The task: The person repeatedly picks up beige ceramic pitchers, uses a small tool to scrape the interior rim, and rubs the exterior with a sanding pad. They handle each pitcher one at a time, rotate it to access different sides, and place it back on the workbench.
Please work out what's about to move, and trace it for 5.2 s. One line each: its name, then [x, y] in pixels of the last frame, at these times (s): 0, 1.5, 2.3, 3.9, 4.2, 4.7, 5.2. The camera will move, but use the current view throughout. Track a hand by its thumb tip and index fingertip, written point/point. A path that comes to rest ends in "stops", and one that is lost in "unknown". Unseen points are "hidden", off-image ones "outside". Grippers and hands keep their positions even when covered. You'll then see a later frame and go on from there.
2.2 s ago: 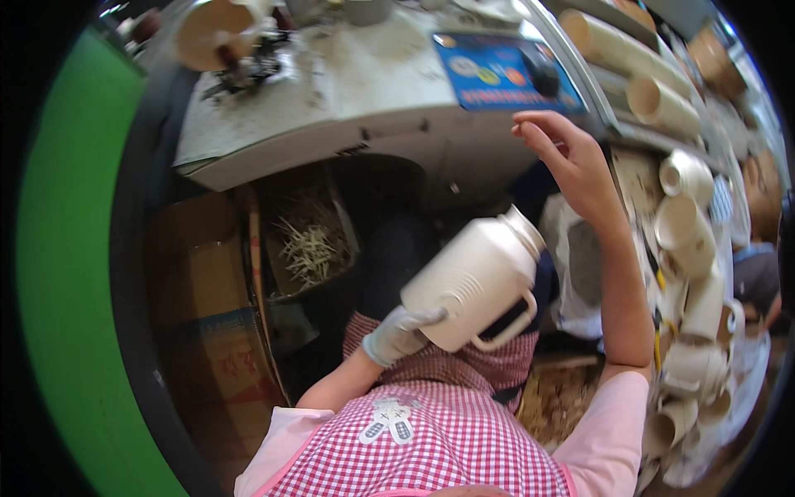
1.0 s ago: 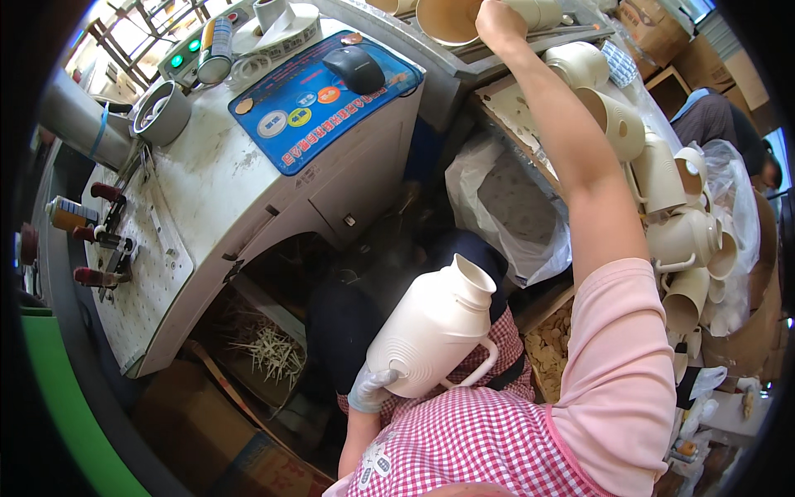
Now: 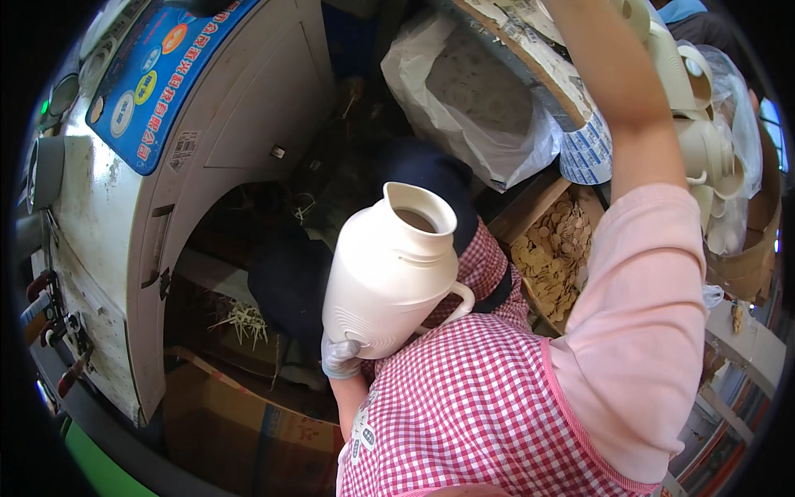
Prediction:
beige pitcher: [388, 273] [352, 287] [352, 279] [337, 307] [339, 311] [337, 307] [337, 302]
small tan disc: hidden hidden [536, 208] [366, 337] stops
left hand: [352, 343]/[350, 290] [366, 350]/[353, 314] [336, 334]/[339, 303] [353, 343]/[333, 317] [363, 344]/[341, 317] [360, 342]/[335, 314] [372, 335]/[339, 314]
right hand: outside [523, 216]/[525, 208] [541, 209]/[537, 197] [373, 337]/[396, 297] [365, 324]/[393, 287] stops

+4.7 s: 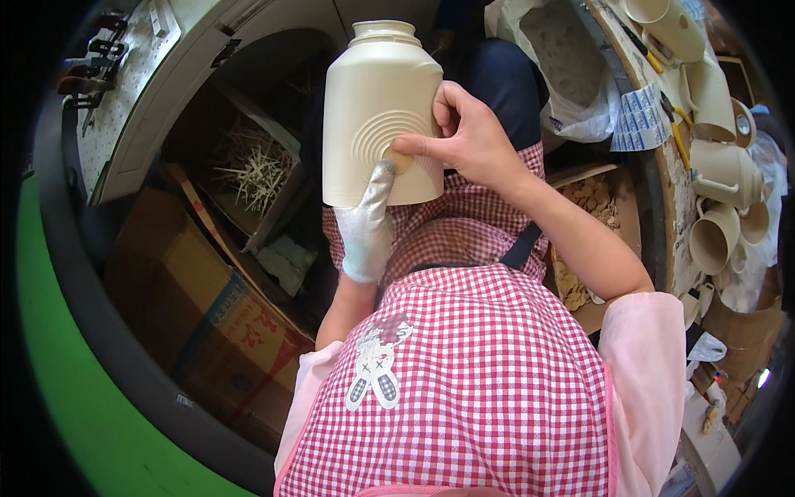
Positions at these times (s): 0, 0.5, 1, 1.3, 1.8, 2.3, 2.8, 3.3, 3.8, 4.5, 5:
beige pitcher: [383, 118] [383, 119] [386, 115] [407, 127] [405, 127] [396, 130] [382, 127] [401, 123] [404, 121] [418, 144] [436, 142]
small tan disc: [397, 158] [394, 160] [374, 147] [395, 161] [402, 167] [416, 179] [389, 162] [388, 153] [394, 151] [378, 190] [393, 173]
knife with black and yellow handle: [641, 48] [641, 48] [641, 48] [630, 69] [604, 111] [453, 120] [427, 108] [428, 172] [427, 170] [536, 90] [552, 90]
left hand: [387, 163]/[373, 135] [400, 171]/[375, 139] [365, 167]/[361, 138] [395, 190]/[385, 160] [392, 180]/[389, 155] [414, 189]/[397, 162] [402, 167]/[379, 140] [397, 178]/[381, 141] [396, 162]/[383, 137] [391, 185]/[367, 164] [402, 166]/[387, 148]
right hand: [401, 146]/[447, 124] [399, 153]/[444, 123] [403, 139]/[429, 110] [627, 30]/[625, 19] [592, 53]/[579, 58] [426, 162]/[441, 121] [402, 153]/[420, 106] [447, 198]/[424, 157] [444, 193]/[424, 150] [511, 105]/[496, 54] [509, 102]/[511, 58]

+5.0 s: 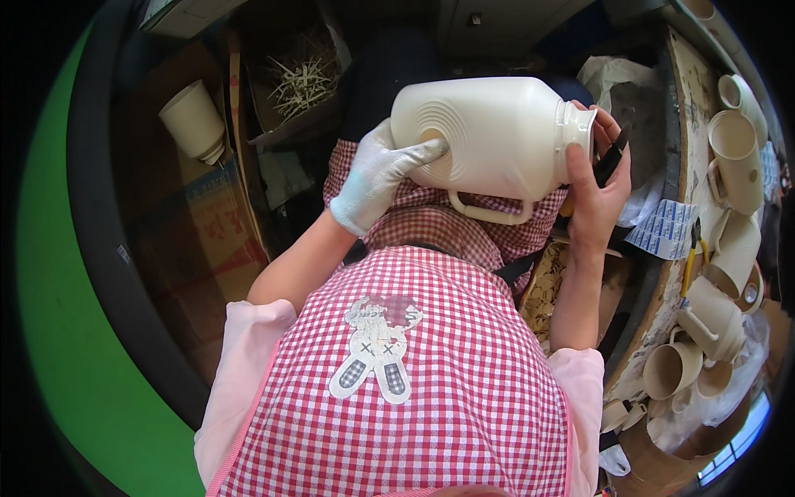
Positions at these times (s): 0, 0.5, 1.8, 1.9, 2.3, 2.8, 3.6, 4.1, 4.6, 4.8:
beige pitcher: [487, 137] [503, 129] [444, 126] [444, 126] [446, 111] [466, 124] [474, 123] hidden hidden hidden
small tan disc: [432, 142] [450, 131] [470, 126] [471, 127] [471, 117] [426, 149] [424, 170] hidden hidden hidden
knife with black and yellow handle: [611, 155] [616, 146] hidden hidden hidden [590, 177] hidden hidden hidden hidden
left hand: [446, 139]/[439, 118] [450, 135]/[452, 117] [433, 122]/[447, 115] [440, 122]/[451, 117] [457, 127]/[466, 118] [416, 146]/[423, 118] [368, 84]/[371, 63] unknown
right hand: [571, 140]/[592, 108] [594, 121]/[597, 102] [497, 188]/[477, 136] [501, 192]/[479, 136] [493, 182]/[471, 116] [620, 128]/[586, 102] [669, 137]/[645, 132] [679, 147]/[686, 136] [534, 94]/[535, 84] [531, 91]/[531, 83]

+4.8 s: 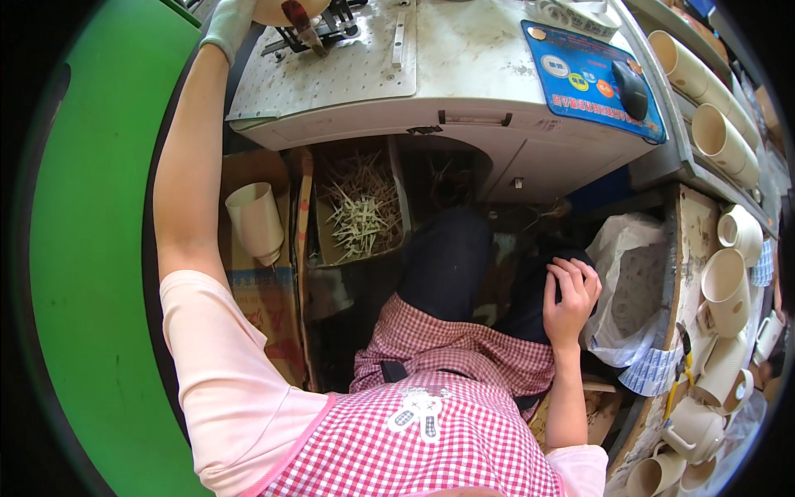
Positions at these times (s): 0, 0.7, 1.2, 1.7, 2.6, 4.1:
beige pitcher: [288, 10] outside outside stops
beige pitcher: [256, 222] [262, 221] [394, 281] [508, 361] [513, 337] [436, 309]
thin beige plastic stick: hidden hidden [463, 270] [525, 262] [445, 281] [483, 391]
left hand: outside [260, 214]/[252, 196] [290, 266]/[302, 244] [522, 288]/[530, 262] [481, 307]/[478, 269] [476, 373]/[482, 362]
right hand: [553, 275]/[555, 268] [562, 280]/[561, 271] [476, 391]/[540, 298] [540, 336]/[552, 293] [641, 358]/[641, 347] [508, 339]/[504, 347]

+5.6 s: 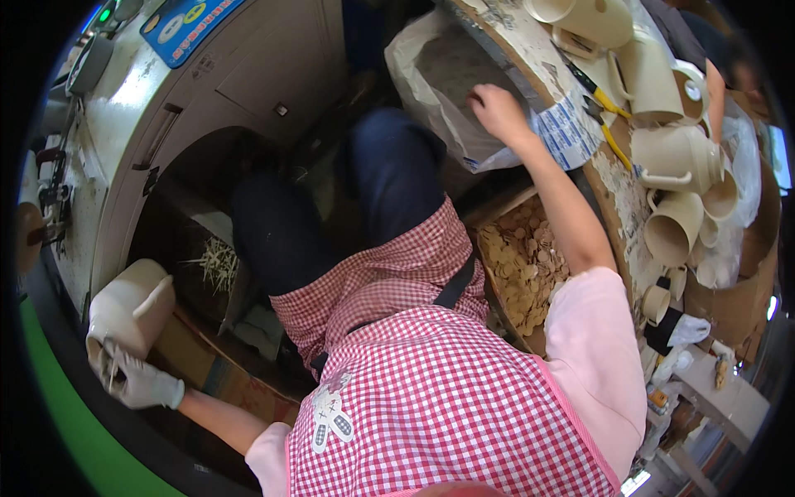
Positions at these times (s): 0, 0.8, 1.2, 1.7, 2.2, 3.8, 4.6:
beige pitcher: [129, 318] [138, 284] [219, 309] [240, 305] [245, 277] [332, 223] [341, 213]
left hand: [112, 350]/[103, 357] [151, 284]/[112, 306] [268, 316]/[175, 301] [310, 313]/[226, 292] [259, 294]/[198, 267] [286, 267]/[303, 219] [288, 254]/[307, 214]
right hand: [472, 98]/[471, 95] [499, 105]/[502, 103] [369, 193]/[343, 153] [291, 317]/[263, 313] [308, 232]/[306, 225] unknown

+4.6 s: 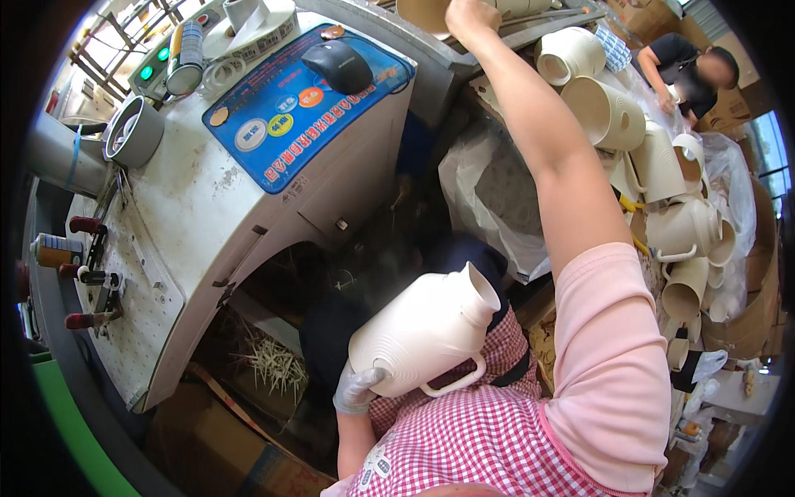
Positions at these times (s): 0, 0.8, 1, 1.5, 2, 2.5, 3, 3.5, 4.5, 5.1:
beige pitcher: [435, 12] hidden hidden hidden hidden hidden [474, 10] [474, 10] [474, 10] hidden
beige pitcher: [422, 333] [416, 357] [410, 353] [398, 352] [396, 349] [390, 338] [390, 342] [393, 347] [379, 341] [400, 343]
small tan disc: hidden hidden hidden [427, 386] [432, 381] [411, 373] [390, 365] [399, 375] [356, 375] [397, 363]
knife with black and yellow handle: [615, 192] [615, 192] [615, 192] [615, 192] [615, 192] [615, 192] [615, 192] [615, 192] [598, 178] [450, 375]
left hand: [381, 373]/[385, 332] [415, 407]/[399, 387] [398, 398]/[385, 371] [404, 394]/[403, 365] [418, 388]/[409, 367] [408, 379]/[397, 362] [383, 380]/[379, 352] [394, 385]/[379, 358] [354, 394]/[351, 363] [394, 376]/[387, 348]
right hand: [452, 6]/[457, 10] [546, 317]/[549, 311] [547, 306]/[547, 302] [444, 384]/[435, 373] [437, 380]/[439, 377] [429, 369]/[434, 370] [393, 366]/[418, 335] [413, 375]/[432, 346] [598, 183]/[595, 173] [460, 375]/[434, 347]

